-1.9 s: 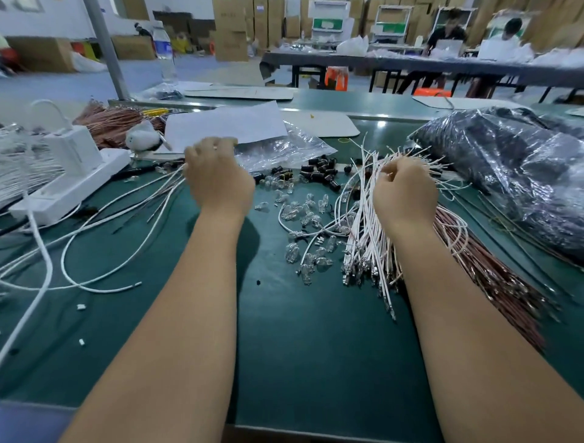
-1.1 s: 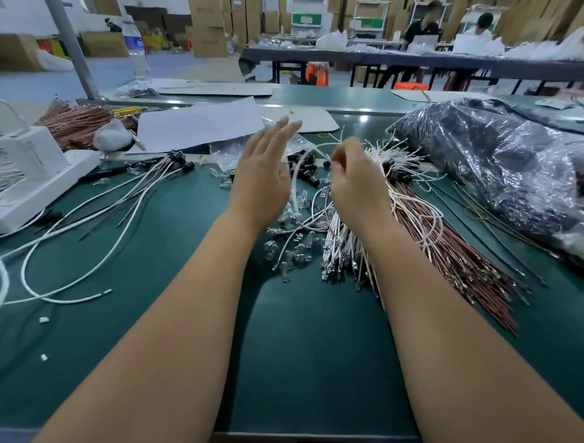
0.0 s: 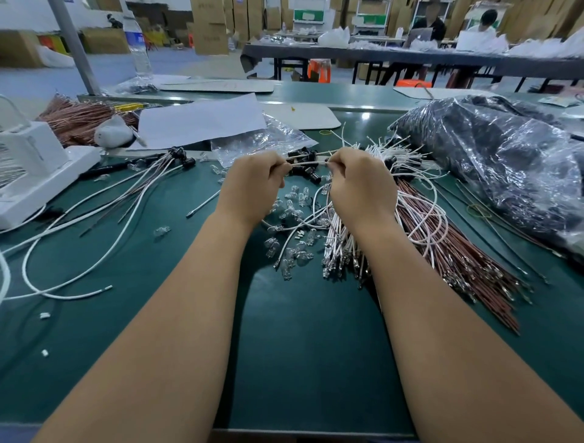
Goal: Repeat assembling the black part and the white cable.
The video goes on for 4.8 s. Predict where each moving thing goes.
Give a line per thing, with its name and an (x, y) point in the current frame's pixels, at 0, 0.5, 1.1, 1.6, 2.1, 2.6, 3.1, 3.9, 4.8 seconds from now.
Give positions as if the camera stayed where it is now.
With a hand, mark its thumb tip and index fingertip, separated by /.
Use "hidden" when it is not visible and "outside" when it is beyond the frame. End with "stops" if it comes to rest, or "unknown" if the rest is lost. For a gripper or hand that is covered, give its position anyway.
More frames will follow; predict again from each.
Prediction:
white cable: (308, 164) (301, 154) (310, 150) (306, 157) (337, 143) (318, 138) (318, 161) (319, 165) (324, 163)
black socket: hidden hidden hidden hidden hidden (308, 164) (297, 159) (301, 163) (310, 161)
left hand: (283, 161)/(281, 173) (245, 149)/(256, 148) (292, 138)/(300, 132) (294, 134)/(305, 133) (300, 173)/(319, 167) (308, 163)/(307, 160) (298, 166)/(296, 154) (302, 172)/(304, 157) (306, 167)/(304, 154)
right hand: (337, 159)/(331, 160) (367, 143)/(357, 150) (334, 142)/(328, 145) (316, 147)/(306, 150) (344, 149)/(334, 147) (333, 153)/(322, 152) (331, 160)/(321, 158) (335, 164)/(323, 161) (329, 162)/(318, 162)

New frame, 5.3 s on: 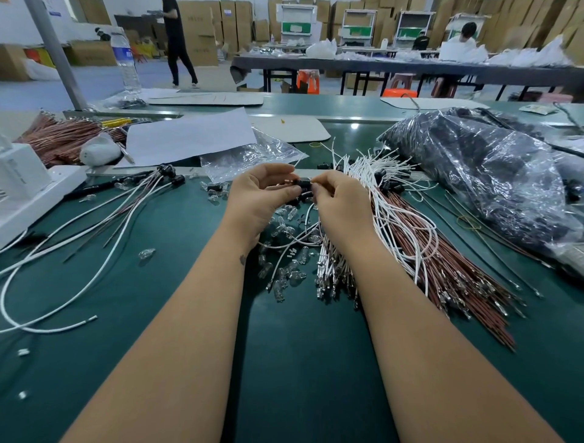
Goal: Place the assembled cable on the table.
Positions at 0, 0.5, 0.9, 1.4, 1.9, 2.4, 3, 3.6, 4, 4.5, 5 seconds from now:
white cable: (288, 184) (278, 181) (294, 164) (195, 197) (196, 201) (197, 213) (198, 212) (197, 216) stops
black socket: (304, 184) (310, 183) (303, 172) (303, 182) (302, 189) (300, 189) (294, 181) (301, 180) (307, 179) (310, 176) (308, 171)
left hand: (299, 194)/(294, 171) (263, 173)/(268, 164) (274, 174)/(289, 164) (281, 179)/(294, 164) (288, 186)/(298, 180) (289, 187)/(299, 184) (282, 181)/(288, 182) (290, 181)/(295, 181) (296, 184)/(299, 185) (300, 184)/(301, 179) (303, 177)/(301, 173)
right hand: (315, 183)/(306, 187) (313, 181)/(310, 182) (318, 169)/(310, 164) (324, 183)/(313, 175) (313, 187)/(307, 186) (307, 188)/(301, 184) (321, 176)/(313, 173) (325, 168)/(321, 174) (324, 169)/(319, 176) (323, 170)/(318, 175) (318, 163)/(314, 161)

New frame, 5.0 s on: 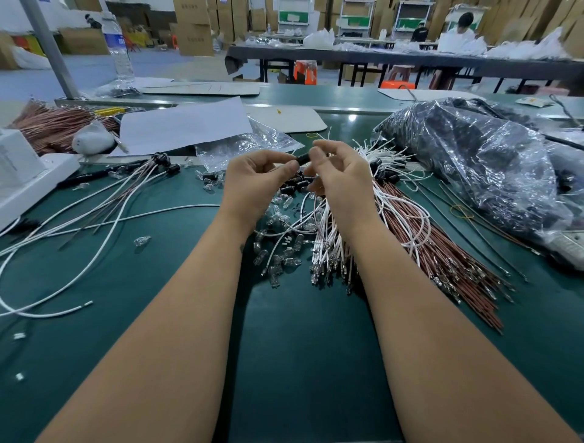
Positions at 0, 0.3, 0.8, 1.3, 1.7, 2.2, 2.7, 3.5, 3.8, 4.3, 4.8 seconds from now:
white cable: (196, 206) (196, 209) (189, 201) (194, 202) (195, 197) (195, 198) (195, 197) (192, 200) (260, 165) (193, 196) (193, 194)
black socket: (304, 159) (310, 161) (280, 141) (290, 153) (288, 152) (286, 153) (288, 164) (300, 170) (318, 165) (298, 167) (297, 173)
brown wire: hidden hidden hidden (310, 187) (303, 160) (295, 166) (311, 162) (279, 169) (278, 166) (276, 167) (202, 205)
left hand: (298, 164)/(297, 161) (294, 167)/(300, 151) (277, 149)/(278, 152) (274, 156)/(276, 160) (273, 154)/(274, 158) (274, 156)/(278, 157) (278, 165)/(284, 166) (290, 165)/(288, 171) (228, 172)/(224, 169) (285, 171)/(292, 159) (283, 177)/(288, 174)
right hand: (313, 151)/(310, 149) (315, 158)/(313, 155) (320, 179)/(322, 195) (319, 186)/(316, 192) (345, 167)/(337, 161) (311, 169)/(306, 170) (334, 161)/(323, 159) (304, 171)/(302, 164) (329, 170)/(323, 167) (301, 169)/(299, 164) (299, 175)/(297, 171)

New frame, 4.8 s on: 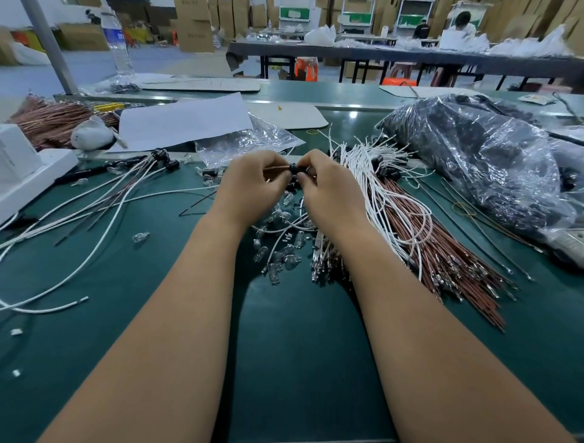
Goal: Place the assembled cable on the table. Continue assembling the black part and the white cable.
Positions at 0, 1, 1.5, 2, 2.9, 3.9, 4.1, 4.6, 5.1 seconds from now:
black socket: (297, 169) (299, 163) (297, 166) (301, 170) (298, 165) (284, 165) (285, 165) (295, 165) (298, 169)
brown wire: (201, 201) (197, 215) (187, 227) (189, 226) (180, 233) (179, 240) (179, 239) (181, 236) (181, 234)
left hand: (283, 173)/(288, 170) (290, 169)/(289, 168) (285, 171)/(287, 179) (290, 174)/(292, 179) (289, 171)/(290, 173) (273, 171)/(277, 173) (273, 173)/(279, 173) (282, 169)/(286, 173) (288, 171)/(294, 175)
right hand: (299, 171)/(297, 167) (317, 157)/(314, 162) (313, 158)/(309, 164) (315, 161)/(312, 163) (304, 164)/(303, 166) (284, 200)/(280, 194) (289, 193)/(280, 193) (320, 158)/(313, 157) (312, 158)/(312, 159)

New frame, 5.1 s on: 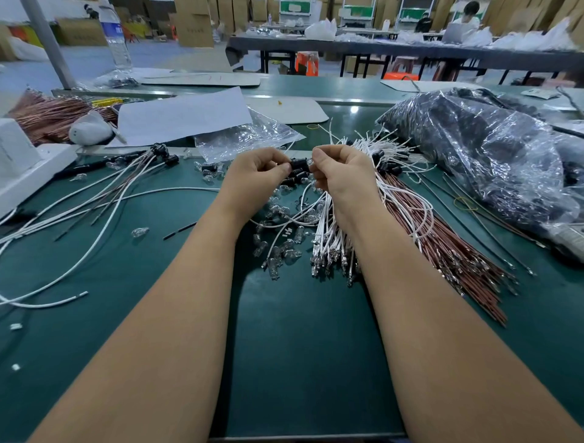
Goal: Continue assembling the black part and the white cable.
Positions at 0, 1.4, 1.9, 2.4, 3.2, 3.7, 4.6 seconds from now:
white cable: (192, 189) (196, 189) (192, 187) (190, 188) (196, 189) (197, 190) (172, 179)
black socket: (298, 164) (298, 168) (295, 162) (298, 165) (299, 169) (306, 157) (324, 136)
brown wire: (181, 229) (183, 225) (181, 229) (182, 228) (182, 224) (190, 224) (283, 132)
small clear bulb: (311, 164) (310, 170) (310, 162) (309, 165) (308, 169) (317, 154) (337, 139)
left hand: (288, 166)/(294, 170) (289, 169)/(293, 171) (285, 164)/(289, 166) (287, 168)/(289, 168) (291, 171)/(294, 171) (297, 160)/(303, 167) (248, 131)/(247, 140)
right hand: (313, 153)/(313, 153) (311, 165)/(311, 168) (316, 162)/(315, 162) (315, 161)/(313, 162) (308, 165)/(309, 168) (320, 148)/(309, 154) (351, 142)/(341, 136)

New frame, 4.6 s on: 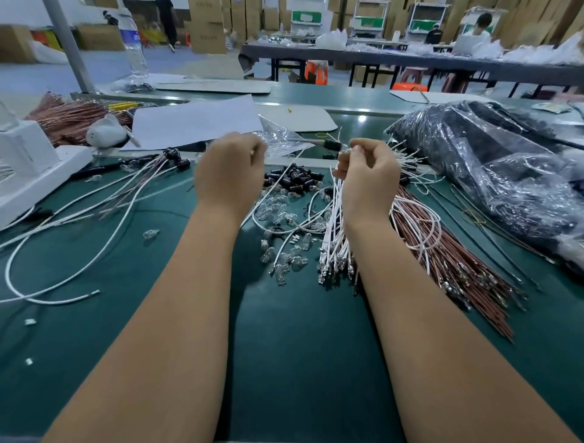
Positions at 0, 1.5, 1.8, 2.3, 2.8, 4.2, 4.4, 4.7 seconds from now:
white cable: (182, 183) (119, 211) stops
black socket: (332, 145) (190, 166) stops
brown wire: (292, 140) (138, 208) stops
white cable: hidden (337, 178) (336, 176) (309, 161) (314, 160) (310, 160) (310, 161) (317, 163)
black socket: hidden hidden hidden hidden (285, 191) (293, 160) (297, 161) (305, 164)
left hand: (258, 138)/(256, 147) (312, 197)/(309, 198) (296, 181)/(306, 171) (294, 192)/(301, 191) (286, 198)/(299, 196) (286, 167)/(284, 147) (291, 169)/(287, 146) (297, 171)/(292, 148)
right hand: (359, 151)/(349, 145) (368, 149)/(357, 142) (355, 174)/(339, 153) (323, 159)/(318, 160) (334, 164)/(325, 161) (323, 162)/(315, 159) (320, 161)/(312, 160) (324, 164)/(312, 149)

